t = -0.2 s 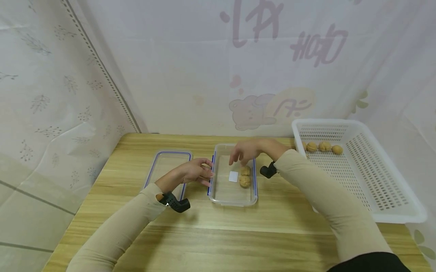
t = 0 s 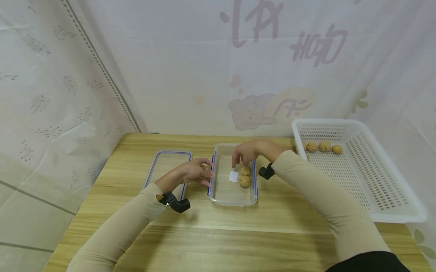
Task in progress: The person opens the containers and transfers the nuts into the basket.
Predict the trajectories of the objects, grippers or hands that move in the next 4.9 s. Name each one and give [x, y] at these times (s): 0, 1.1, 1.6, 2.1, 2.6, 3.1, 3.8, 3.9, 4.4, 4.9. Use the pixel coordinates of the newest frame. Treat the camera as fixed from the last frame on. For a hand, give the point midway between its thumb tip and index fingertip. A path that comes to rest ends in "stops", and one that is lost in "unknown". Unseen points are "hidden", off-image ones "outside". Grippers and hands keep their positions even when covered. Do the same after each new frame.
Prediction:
walnut: [245, 172] [244, 171] [237, 165] [241, 156] [256, 150] [284, 143] [312, 146] [314, 148] [317, 154] [315, 156]
right hand: [236, 167] [239, 173] [230, 166] [233, 158] [249, 151] [276, 144] [307, 146] [309, 147] [313, 154] [312, 156]

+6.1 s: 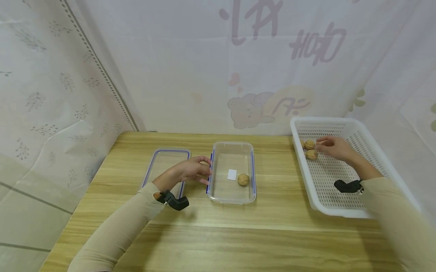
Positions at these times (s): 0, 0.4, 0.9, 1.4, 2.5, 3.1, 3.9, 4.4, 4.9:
right hand: [312, 144] [312, 139] [292, 140] [273, 141] [229, 162] [229, 176] [239, 182] [238, 183] [233, 180]

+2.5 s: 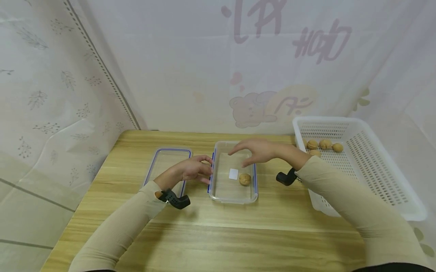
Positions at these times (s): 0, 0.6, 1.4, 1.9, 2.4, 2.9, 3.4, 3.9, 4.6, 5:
walnut: [245, 179] [245, 179] [244, 179] [243, 180] [239, 177] [237, 174] [241, 160] [263, 149] [300, 141] [315, 141]
right hand: [230, 162] [231, 175] [241, 182] [240, 182] [235, 180] [230, 175] [233, 161] [256, 148] [295, 140] [310, 139]

